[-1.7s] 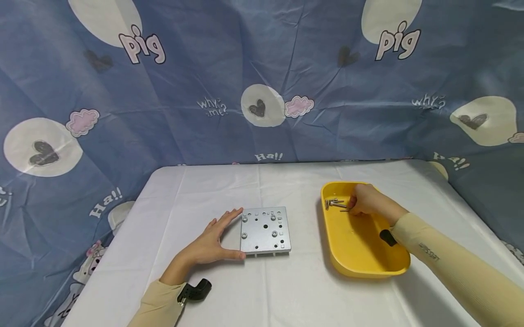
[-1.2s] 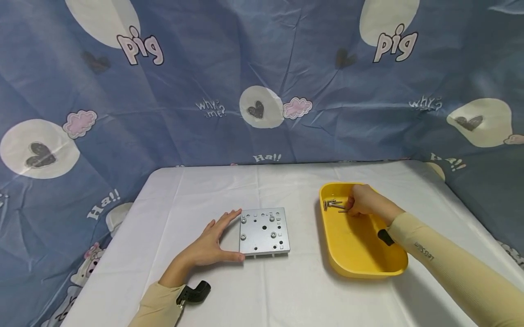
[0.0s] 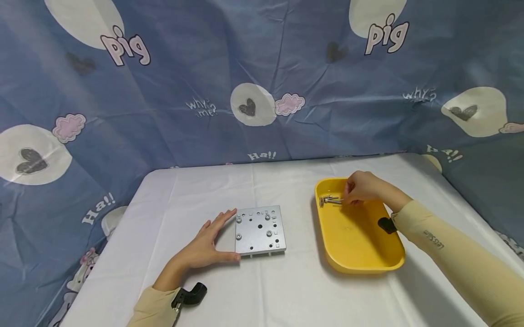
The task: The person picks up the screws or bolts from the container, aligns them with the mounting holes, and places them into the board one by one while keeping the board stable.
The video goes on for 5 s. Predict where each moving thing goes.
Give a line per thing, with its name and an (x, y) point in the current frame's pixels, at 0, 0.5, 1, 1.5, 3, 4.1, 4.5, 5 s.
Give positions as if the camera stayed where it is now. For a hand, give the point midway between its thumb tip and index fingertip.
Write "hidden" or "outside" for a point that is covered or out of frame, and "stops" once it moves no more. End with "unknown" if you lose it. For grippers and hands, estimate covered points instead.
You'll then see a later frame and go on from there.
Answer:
small silver screw: (341, 200) (339, 193) (328, 181) (303, 187) (274, 210) stops
right hand: (340, 202) (338, 193) (325, 183) (301, 185) (269, 204) stops

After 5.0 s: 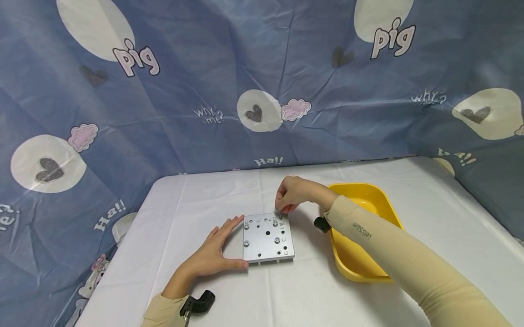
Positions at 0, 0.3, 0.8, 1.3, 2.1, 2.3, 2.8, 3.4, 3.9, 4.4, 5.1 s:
right hand: (273, 209) (274, 211) (275, 211) (274, 212) (273, 208) (275, 206) (282, 200) (290, 195) (298, 192) (307, 191) (313, 191)

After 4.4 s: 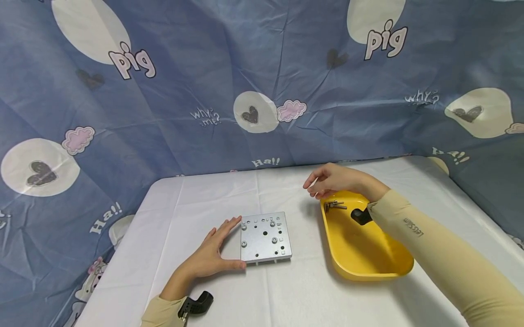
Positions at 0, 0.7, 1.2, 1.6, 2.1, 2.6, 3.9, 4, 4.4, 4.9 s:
right hand: (303, 191) (310, 191) (317, 190) (323, 192) (327, 195) (325, 207) (325, 210) stops

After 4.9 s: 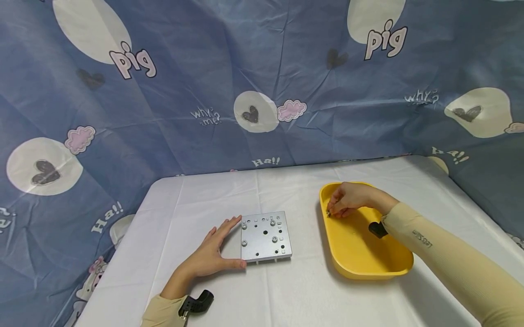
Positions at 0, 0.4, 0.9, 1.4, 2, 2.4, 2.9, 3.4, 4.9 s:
small silver screw: (330, 214) (332, 217) (332, 219) (336, 219) (343, 217) (343, 217) (344, 216) (346, 205) (324, 184)
right hand: (325, 213) (330, 215) (330, 218) (336, 219) (342, 220) (341, 219) (342, 216) (344, 203) (321, 184)

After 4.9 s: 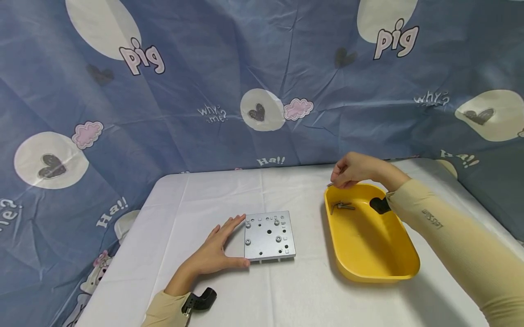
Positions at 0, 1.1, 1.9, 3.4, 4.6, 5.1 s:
small silver screw: (330, 184) (307, 183) (289, 193) (269, 213) stops
right hand: (327, 185) (304, 182) (285, 191) (266, 210) (262, 213) (262, 213)

